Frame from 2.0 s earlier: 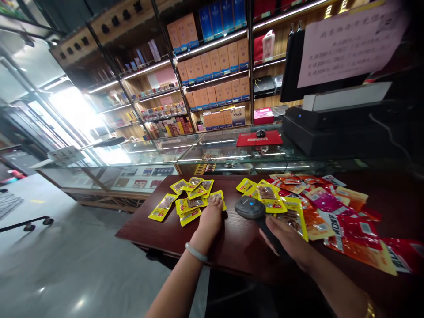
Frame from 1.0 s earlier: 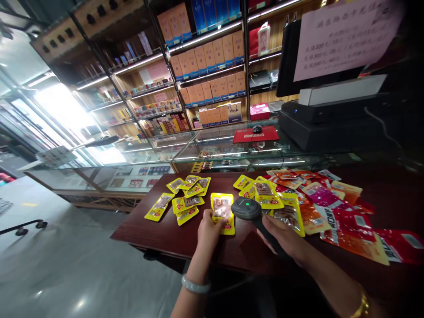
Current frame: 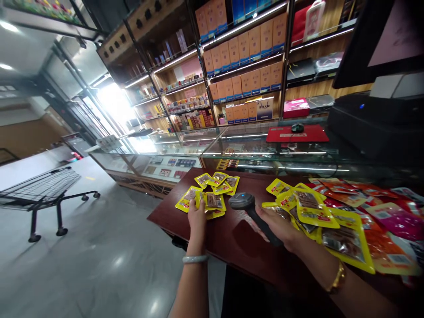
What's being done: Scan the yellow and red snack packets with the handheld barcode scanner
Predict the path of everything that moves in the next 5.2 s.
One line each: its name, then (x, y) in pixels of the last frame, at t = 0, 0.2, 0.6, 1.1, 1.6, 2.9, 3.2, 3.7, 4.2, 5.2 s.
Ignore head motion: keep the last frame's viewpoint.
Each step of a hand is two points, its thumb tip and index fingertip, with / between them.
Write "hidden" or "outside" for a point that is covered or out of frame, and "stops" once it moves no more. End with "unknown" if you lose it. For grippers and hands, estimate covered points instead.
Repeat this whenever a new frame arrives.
black handheld barcode scanner: (247, 206) (246, 209) (250, 207) (246, 211) (248, 210) (254, 200) (256, 199) (260, 195) stops
yellow snack packet: (211, 201) (207, 204) (215, 200) (254, 196) (254, 196) hidden hidden hidden hidden hidden
yellow snack packet: (215, 214) (215, 214) (215, 214) (215, 214) (219, 210) (255, 210) stops
yellow snack packet: (223, 187) (223, 187) (223, 187) (223, 187) (223, 187) (224, 186) (224, 198) (235, 203) (254, 200) hidden
left hand: (202, 200)/(199, 199) (197, 204)/(194, 201) (207, 201)/(203, 200) (209, 203)/(200, 200) (217, 212)/(207, 206) (223, 189)/(220, 192) (223, 205)/(219, 205) (229, 214)/(227, 213) (229, 184)/(224, 188) unknown
right hand: (254, 205)/(255, 220) (255, 209)/(254, 223) (259, 207)/(257, 221) (255, 209)/(253, 223) (258, 207)/(254, 221) (262, 200)/(261, 214) (264, 198)/(263, 213) (267, 195)/(261, 206) stops

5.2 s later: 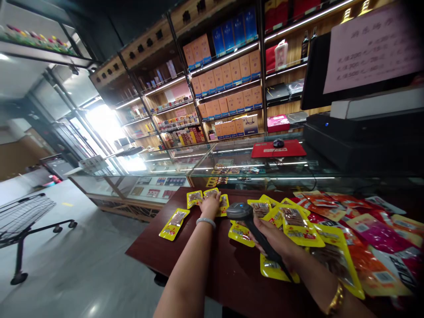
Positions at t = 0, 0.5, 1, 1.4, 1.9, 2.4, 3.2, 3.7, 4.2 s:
black handheld barcode scanner: (245, 216) (251, 211) (254, 207) (252, 206) (248, 214) (246, 213) (245, 213) (244, 216) (235, 223)
yellow snack packet: (223, 205) (223, 205) (223, 205) (223, 205) (217, 223) (223, 217) hidden hidden hidden
yellow snack packet: (194, 199) (194, 199) (194, 199) (194, 199) (194, 199) (194, 199) (214, 212) (214, 216) hidden
right hand: (252, 214)/(251, 228) (257, 211)/(257, 227) (260, 208)/(258, 223) (262, 208)/(253, 218) (256, 213)/(256, 230) (256, 213)/(251, 226) (253, 214)/(249, 227) (252, 216)/(251, 230) (249, 224)/(250, 239)

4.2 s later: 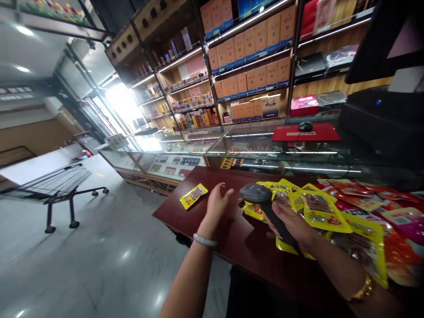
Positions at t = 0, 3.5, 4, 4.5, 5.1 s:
black handheld barcode scanner: (260, 198) hidden outside stops
black smartphone: hidden (205, 236) (321, 189) (351, 192) (336, 184)
left hand: (228, 191)/(223, 185) (198, 263)/(199, 261) (320, 217)/(312, 206) (364, 225)/(352, 204) (351, 216)/(338, 196)
right hand: (271, 202)/(269, 216) (243, 239)/(233, 220) (330, 182)/(307, 181) (366, 179)/(331, 179) (395, 195)/(370, 172)

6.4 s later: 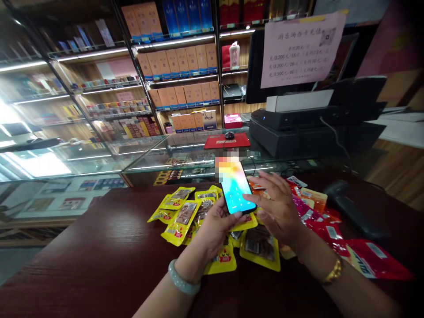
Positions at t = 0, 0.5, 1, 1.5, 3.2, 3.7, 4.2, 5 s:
black handheld barcode scanner: (348, 205) (348, 205) (348, 205) hidden hidden hidden hidden (216, 199)
black smartphone: (236, 186) (236, 187) (239, 189) (239, 190) outside outside hidden hidden
left hand: (245, 213)/(240, 196) (244, 214)/(240, 196) (248, 217)/(241, 197) (247, 217)/(241, 198) outside outside outside (177, 203)/(169, 200)

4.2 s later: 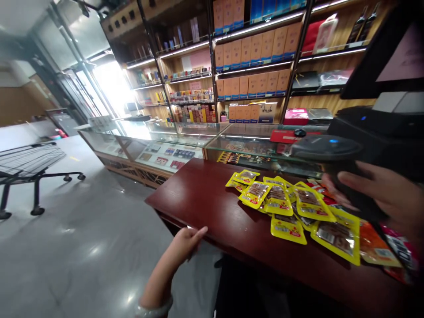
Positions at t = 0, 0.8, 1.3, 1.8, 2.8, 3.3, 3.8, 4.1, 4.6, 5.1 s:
black handheld barcode scanner: hidden (297, 180) (296, 183) (290, 188) (288, 189) (285, 191) (286, 192) (291, 187) (295, 185) (289, 190)
yellow snack packet: hidden hidden hidden hidden hidden hidden hidden (268, 193) (259, 189) (249, 187)
yellow snack packet: (246, 177) (251, 169) (246, 175) (236, 177) (214, 181) stops
yellow snack packet: (256, 193) (256, 193) (256, 193) (256, 193) (256, 193) (257, 204) (242, 194) (224, 184) stops
left hand: (208, 225)/(199, 246) (246, 177)/(239, 173) (238, 184)/(232, 182) unknown

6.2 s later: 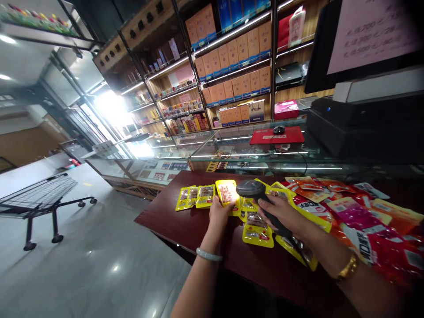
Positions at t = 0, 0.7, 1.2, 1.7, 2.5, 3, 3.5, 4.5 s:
black handheld barcode scanner: (256, 194) (258, 193) (253, 198) (254, 198) (269, 185) (264, 189) stops
yellow snack packet: (258, 235) (258, 235) (258, 235) (258, 235) (258, 235) (258, 235) (256, 230) (216, 190)
yellow snack packet: hidden (236, 201) (221, 195) (205, 188) (217, 189) stops
yellow snack packet: (228, 196) (205, 196) hidden hidden hidden hidden hidden hidden
yellow snack packet: hidden hidden hidden (256, 217) (238, 189) (230, 189) (210, 190) hidden
right hand: (257, 200)/(259, 207) (258, 198)/(263, 208) (254, 204)/(260, 214) (254, 203)/(259, 211) (268, 190)/(272, 198) (264, 193)/(268, 202) stops

